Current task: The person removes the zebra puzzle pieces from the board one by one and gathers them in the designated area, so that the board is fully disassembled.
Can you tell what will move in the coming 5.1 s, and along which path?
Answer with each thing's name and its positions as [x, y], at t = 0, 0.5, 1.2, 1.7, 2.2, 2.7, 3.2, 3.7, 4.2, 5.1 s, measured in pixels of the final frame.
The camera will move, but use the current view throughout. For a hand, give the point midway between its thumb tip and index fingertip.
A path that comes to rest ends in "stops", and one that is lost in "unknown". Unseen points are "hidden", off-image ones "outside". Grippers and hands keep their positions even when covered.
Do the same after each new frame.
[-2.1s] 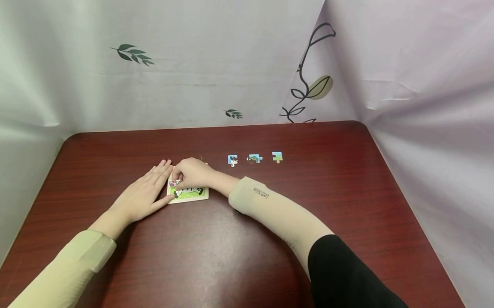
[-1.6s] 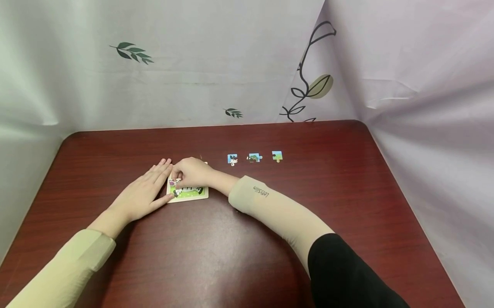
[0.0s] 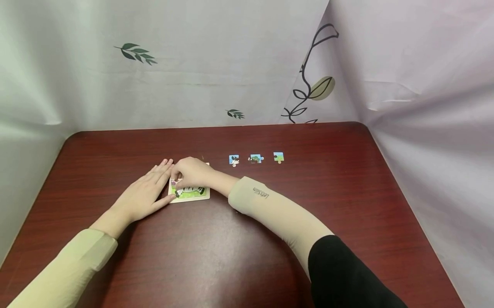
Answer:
pink zebra muzzle puzzle piece: [176, 181] [181, 169] [216, 167] [231, 178] [236, 176] [235, 176] [236, 176] [236, 176] [236, 176] hidden
right hand: [169, 186] [171, 175] [210, 171] [227, 179] [231, 178] [231, 176] [231, 175] [229, 172] [212, 172] [187, 179]

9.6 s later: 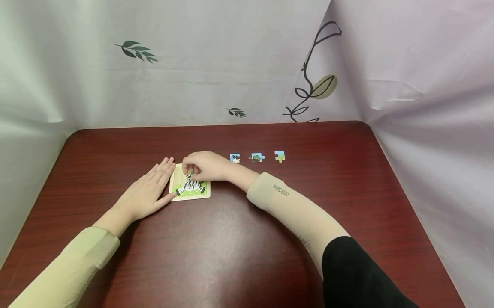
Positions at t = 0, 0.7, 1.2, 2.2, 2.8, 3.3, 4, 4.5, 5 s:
striped zebra body puzzle piece: [191, 178] [191, 180] [200, 176] [251, 175] [259, 176] [259, 175] [258, 175] [260, 171] [260, 171]
right hand: [182, 177] [181, 175] [194, 169] [246, 169] [254, 170] [253, 169] [252, 167] [235, 163] [211, 171]

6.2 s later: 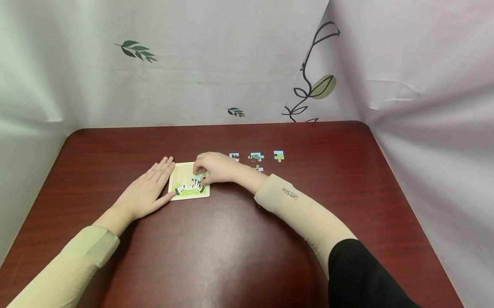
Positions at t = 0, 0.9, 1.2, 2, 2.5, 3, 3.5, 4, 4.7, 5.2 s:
blue and green zebra tail puzzle piece: [200, 177] [201, 177] [200, 176] [200, 176] [199, 177] [199, 178] [198, 180] [198, 179] [199, 176] [213, 171]
right hand: [193, 181] [192, 180] [192, 179] [192, 180] [192, 181] [193, 182] [192, 184] [193, 183] [193, 181] [207, 176]

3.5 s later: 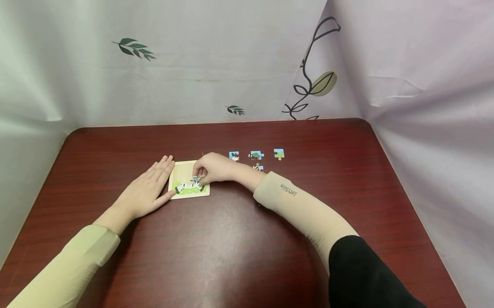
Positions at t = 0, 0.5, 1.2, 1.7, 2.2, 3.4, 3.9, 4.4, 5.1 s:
blue and green zebra tail puzzle piece: [198, 179] [198, 178] [199, 175] [212, 170] [233, 167] [280, 172] stops
right hand: [192, 183] [192, 182] [193, 180] [207, 175] [228, 171] [279, 173] [281, 171] [280, 169] [279, 167]

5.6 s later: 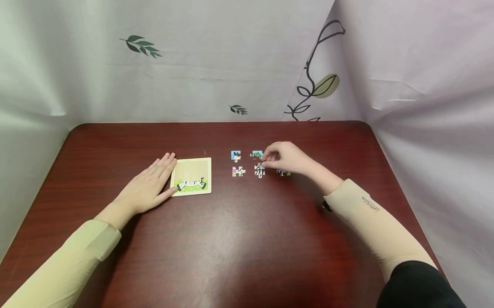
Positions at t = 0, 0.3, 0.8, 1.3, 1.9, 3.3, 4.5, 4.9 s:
right hand: [260, 164] [243, 166] [214, 171] [193, 178] [178, 185] [173, 186] stops

